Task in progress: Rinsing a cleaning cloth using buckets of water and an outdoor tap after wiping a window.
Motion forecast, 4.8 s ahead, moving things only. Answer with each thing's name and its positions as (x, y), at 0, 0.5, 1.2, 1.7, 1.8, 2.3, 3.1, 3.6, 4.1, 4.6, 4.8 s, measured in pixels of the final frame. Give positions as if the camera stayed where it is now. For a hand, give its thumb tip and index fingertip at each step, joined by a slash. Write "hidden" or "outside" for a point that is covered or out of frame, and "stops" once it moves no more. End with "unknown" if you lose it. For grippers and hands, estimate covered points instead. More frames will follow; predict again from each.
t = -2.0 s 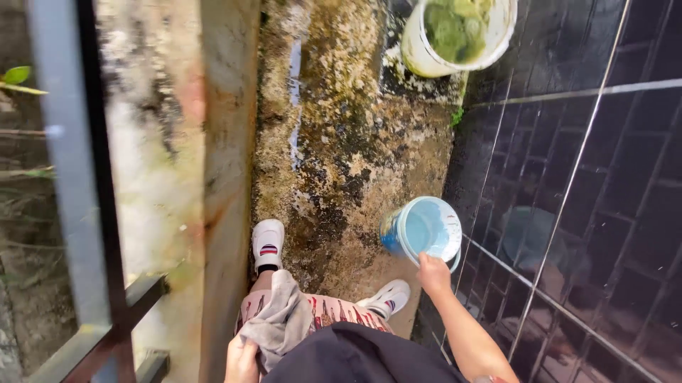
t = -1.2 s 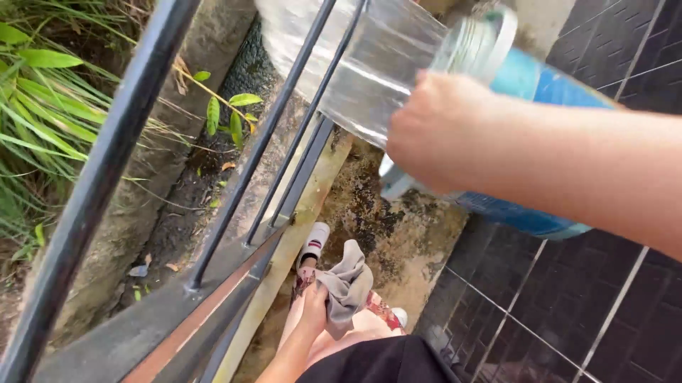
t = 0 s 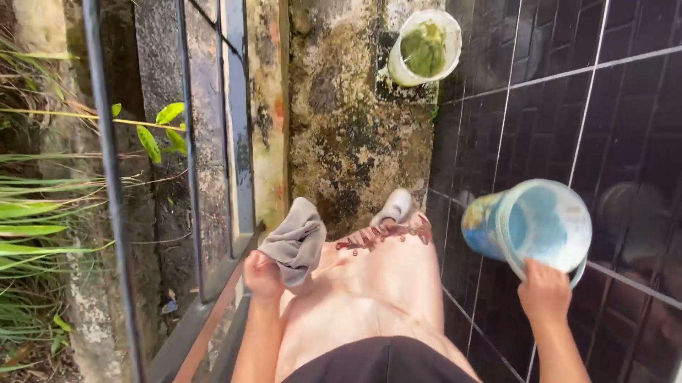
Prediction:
small blue bucket: (531, 227) (459, 125) (365, 52) (357, 62) stops
large white algae-stained bucket: (425, 49) (425, 49) (425, 49) (425, 49) (425, 49) (427, 60) (422, 56) (413, 56) (418, 57) (416, 64) (415, 65)
grey cleaning cloth: (294, 243) (369, 200) (366, 143) (372, 135) (381, 131) (419, 107) (415, 98) (402, 105) (405, 101) (401, 98) (399, 99)
left hand: (257, 247)/(289, 226) (353, 187)/(354, 197) (364, 131)/(362, 128) (378, 120)/(374, 121) (389, 113)/(385, 114) (412, 88)/(415, 98) (400, 84)/(404, 89) (389, 86)/(395, 91) (392, 81)/(397, 87) (390, 81)/(392, 87) (395, 82)/(394, 87)
right hand: (535, 276)/(523, 257) (470, 164)/(460, 155) (372, 81)/(365, 79) (377, 74)/(382, 65) (417, 54)/(421, 48) (458, 40)/(461, 45) (451, 41)/(457, 44) (443, 38)/(449, 40) (445, 44)/(452, 44) (447, 57)/(453, 56) (447, 60)/(454, 59)

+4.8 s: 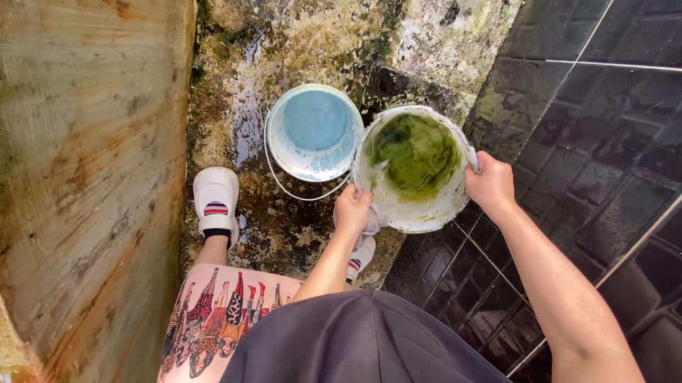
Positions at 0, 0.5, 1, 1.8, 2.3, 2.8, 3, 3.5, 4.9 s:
large white algae-stained bucket: (413, 169) (412, 187) (405, 176) (405, 144) (413, 147) (417, 167) (415, 211) (433, 245) (469, 259)
grey cleaning cloth: (370, 222) (363, 239) (350, 230) (360, 207) (365, 220) (367, 240) (360, 279) (366, 298) (394, 313)
left hand: (371, 193)/(368, 191) (366, 209)/(368, 208) (360, 189)/(363, 192) (360, 172)/(356, 172) (372, 182)/(354, 169) (379, 212)/(372, 207) (373, 249)/(372, 248) (388, 270)/(376, 272) (409, 281)/(413, 285)
right hand: (469, 170)/(479, 176) (474, 189)/(485, 195) (465, 186)/(474, 191) (460, 143)/(467, 151) (450, 145)/(463, 137) (472, 192)/(467, 180) (485, 222)/(477, 216) (511, 275)/(506, 273) (572, 301)/(560, 315)

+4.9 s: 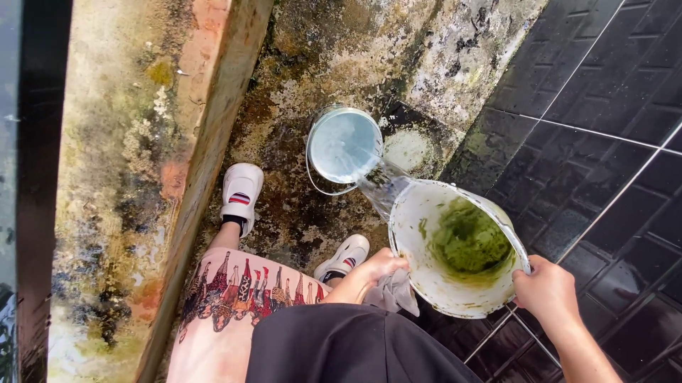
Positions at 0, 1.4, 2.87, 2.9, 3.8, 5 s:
small blue bucket: (344, 146) (344, 146) (463, 348) (473, 359) hidden hidden
large white algae-stained bucket: (457, 248) (434, 173) stops
grey cleaning cloth: (393, 292) (347, 237) (370, 380) (368, 382) hidden outside
left hand: (408, 267)/(409, 271) (355, 205)/(335, 201) (393, 340)/(393, 321) (395, 330)/(396, 313) unknown
right hand: (525, 275)/(516, 284) (401, 191)/(404, 180) (490, 325)/(488, 313) (506, 335)/(506, 326) unknown

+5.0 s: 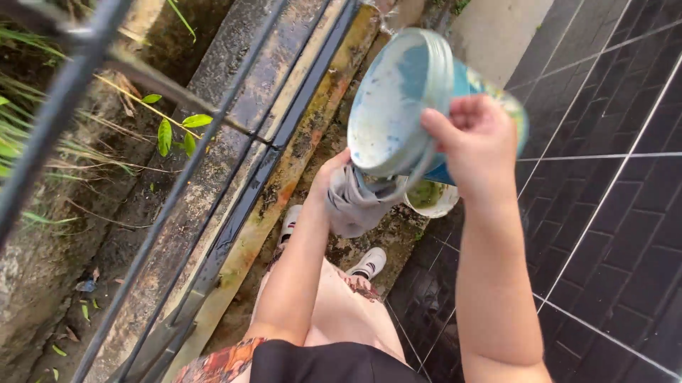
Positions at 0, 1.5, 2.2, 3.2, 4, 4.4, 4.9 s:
small blue bucket: (426, 106) (364, 167) stops
large white algae-stained bucket: (430, 197) (430, 192) (426, 189) (434, 189) (454, 174) (460, 169) (457, 167)
grey cleaning cloth: (360, 202) (359, 216) (398, 218) (398, 227) (413, 219) (419, 220) (418, 219)
left hand: (349, 147)/(363, 145) (369, 199)/(356, 200) (401, 206)/(398, 204) (406, 210)/(408, 214) (420, 198)/(425, 205) (428, 199)/(428, 205) (427, 198)/(429, 204)
right hand: (420, 117)/(445, 113) (456, 197)/(462, 198) (453, 200)/(459, 206) (476, 209)/(478, 214) (491, 198)/(493, 195) (490, 190)/(490, 186) (478, 189)/(477, 184)

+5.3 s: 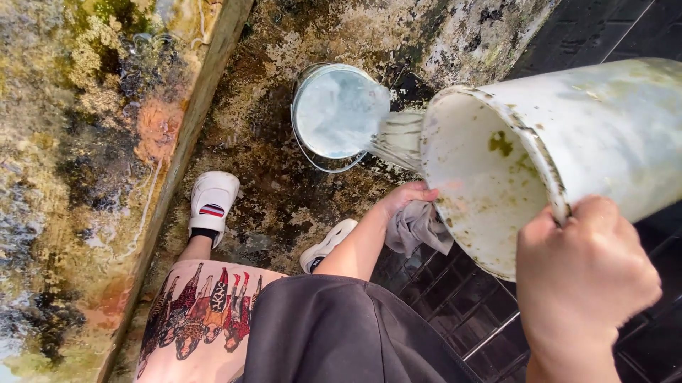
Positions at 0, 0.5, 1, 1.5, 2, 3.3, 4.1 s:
small blue bucket: (339, 112) (339, 112) (339, 112) (339, 112) (337, 115) hidden outside
large white algae-stained bucket: (543, 165) (472, 145) (444, 164) (454, 164) stops
grey cleaning cloth: (418, 228) (367, 213) (306, 215) (297, 189) (281, 158) outside outside
left hand: (437, 193)/(436, 193) (382, 178)/(375, 162) (311, 176)/(299, 168) (305, 153)/(278, 142) (297, 133)/(288, 121) unknown
right hand: (571, 226)/(583, 227) (509, 191)/(511, 193) (439, 207)/(441, 211) (404, 160)/(411, 158) (366, 130)/(370, 127) unknown

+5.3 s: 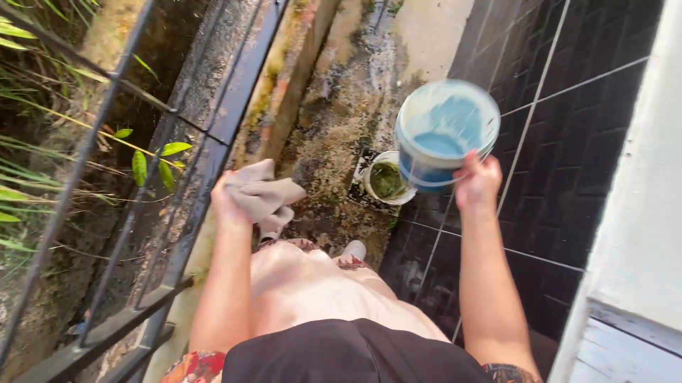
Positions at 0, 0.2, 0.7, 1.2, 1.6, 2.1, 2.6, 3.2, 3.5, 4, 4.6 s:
small blue bucket: (445, 133) (444, 170) (451, 85) outside outside outside outside outside outside outside outside
grey cleaning cloth: (262, 196) (259, 207) (282, 124) outside outside outside outside outside outside outside outside
left hand: (249, 167)/(253, 167) (263, 183)/(269, 184) (272, 107)/(280, 112) outside outside outside outside outside outside outside outside
right hand: (469, 145)/(477, 151) (468, 178)/(474, 186) (469, 92)/(480, 100) outside outside outside outside outside outside outside outside

